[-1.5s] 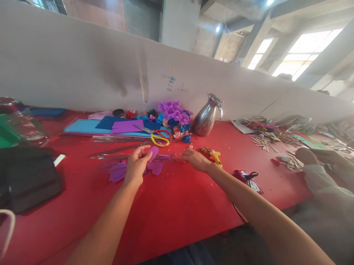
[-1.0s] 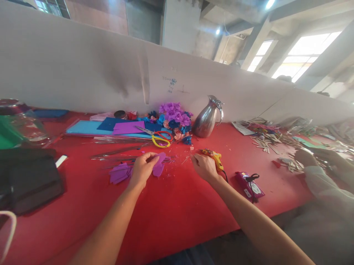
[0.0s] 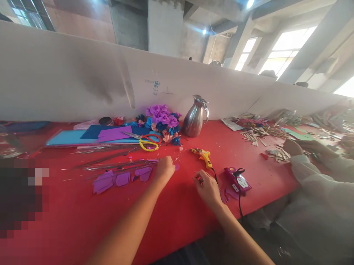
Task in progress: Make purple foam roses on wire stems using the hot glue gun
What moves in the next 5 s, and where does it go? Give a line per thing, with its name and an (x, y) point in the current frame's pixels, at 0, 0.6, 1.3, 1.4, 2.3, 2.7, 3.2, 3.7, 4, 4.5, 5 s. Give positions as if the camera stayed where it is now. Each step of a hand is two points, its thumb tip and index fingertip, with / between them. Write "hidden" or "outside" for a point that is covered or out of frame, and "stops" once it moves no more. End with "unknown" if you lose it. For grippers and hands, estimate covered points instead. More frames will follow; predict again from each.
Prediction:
purple foam petal: (176, 166) (164, 166) (156, 161) (156, 158) (164, 167) (158, 164) (167, 161) (158, 164) (162, 166) (163, 172) (164, 175)
left hand: (173, 166)/(173, 164) (162, 163)/(163, 160) (156, 159)/(153, 156) (156, 159)/(154, 157) (164, 166)/(163, 164) (158, 162)/(154, 162) (151, 159)/(146, 160) (160, 163)/(157, 163) (160, 167)/(157, 165) (162, 171)/(159, 172) (161, 175)/(160, 175)
right hand: (195, 178)/(195, 180) (181, 162)/(175, 163) (178, 159)/(174, 160) (180, 159)/(176, 161) (163, 166)/(166, 163) (166, 160)/(162, 165) (167, 162)/(169, 162) (159, 169)/(163, 161) (165, 168)/(164, 161) unknown

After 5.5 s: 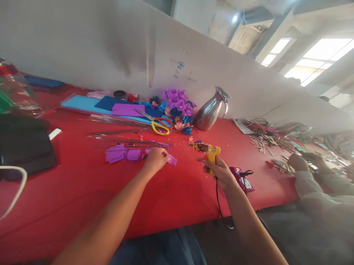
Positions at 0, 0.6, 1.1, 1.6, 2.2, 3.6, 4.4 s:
yellow hot glue gun: (211, 152) (196, 159) (194, 160) (195, 156) (195, 155) (204, 148) (204, 148)
purple foam petal: (172, 160) (172, 159) (172, 159) (172, 159) (172, 160) (167, 139) (164, 143)
left hand: (169, 159)/(169, 159) (168, 159)/(170, 159) (169, 160)/(169, 160) (169, 159)/(169, 160) (170, 161)/(169, 159) (154, 139)/(156, 136) (161, 147)/(158, 145)
right hand: (203, 159)/(205, 157) (190, 166)/(195, 174) (190, 166)/(198, 174) (190, 163)/(198, 171) (191, 161)/(197, 169) (173, 135)/(171, 138) (169, 138)/(166, 139)

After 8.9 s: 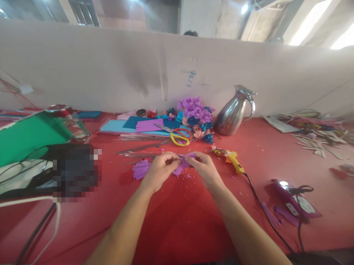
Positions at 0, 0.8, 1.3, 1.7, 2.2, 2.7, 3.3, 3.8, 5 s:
right hand: (185, 157)/(186, 161) (185, 160)/(186, 162) (185, 160)/(185, 162) (183, 160)/(183, 162) (184, 159)/(183, 161) (184, 159)/(182, 161) (183, 160)/(181, 159) (183, 161)/(183, 157) (184, 160)/(185, 151)

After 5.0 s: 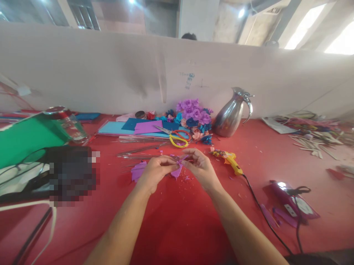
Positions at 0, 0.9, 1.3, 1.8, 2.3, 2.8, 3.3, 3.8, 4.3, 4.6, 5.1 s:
purple foam petal: (180, 160) (174, 153) (172, 153) (170, 153) (172, 153) (172, 151) (171, 150) (159, 145) (154, 148) (150, 144) (155, 146)
left hand: (182, 166)/(179, 166) (180, 161)/(177, 161) (178, 160)/(176, 159) (178, 160)/(174, 160) (179, 162)/(176, 159) (178, 160)/(175, 159) (175, 159)/(173, 159) (166, 154)/(164, 156) (161, 151)/(159, 156) (155, 149)/(153, 154) (160, 152)/(160, 155)
right hand: (182, 161)/(183, 153) (173, 168)/(172, 171) (173, 168)/(171, 169) (172, 170)/(170, 169) (173, 168)/(170, 169) (173, 165)/(173, 170) (172, 170)/(171, 171) (173, 170)/(176, 180) (179, 163)/(181, 173) (183, 162)/(183, 161) (178, 166)/(175, 164)

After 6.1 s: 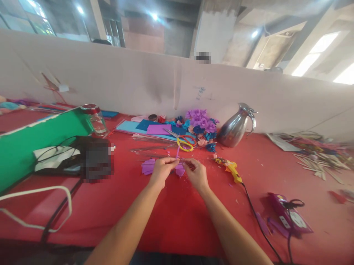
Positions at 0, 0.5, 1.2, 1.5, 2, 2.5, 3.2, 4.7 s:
yellow hot glue gun: (231, 168) (231, 168) (231, 168) (231, 168) (231, 168) (232, 167) (224, 183) (217, 187)
purple foam petal: (178, 154) (163, 149) (170, 149) (168, 149) (171, 150) (186, 164) (186, 166) (189, 165)
purple foam petal: (180, 170) (179, 168) (181, 161) (181, 162) (185, 165) (192, 182) stops
left hand: (181, 160)/(179, 159) (165, 156)/(165, 158) (184, 159)/(180, 157) (182, 158)/(179, 157) (184, 161)/(180, 161) (191, 177)/(190, 176) (188, 177)/(187, 177) (188, 180)/(187, 179)
right hand: (185, 163)/(183, 161) (183, 170)/(179, 166) (183, 162)/(182, 162) (182, 163)/(182, 163) (206, 157)/(204, 157) (230, 173)/(234, 175) (218, 191)/(216, 195) (214, 195)/(215, 200)

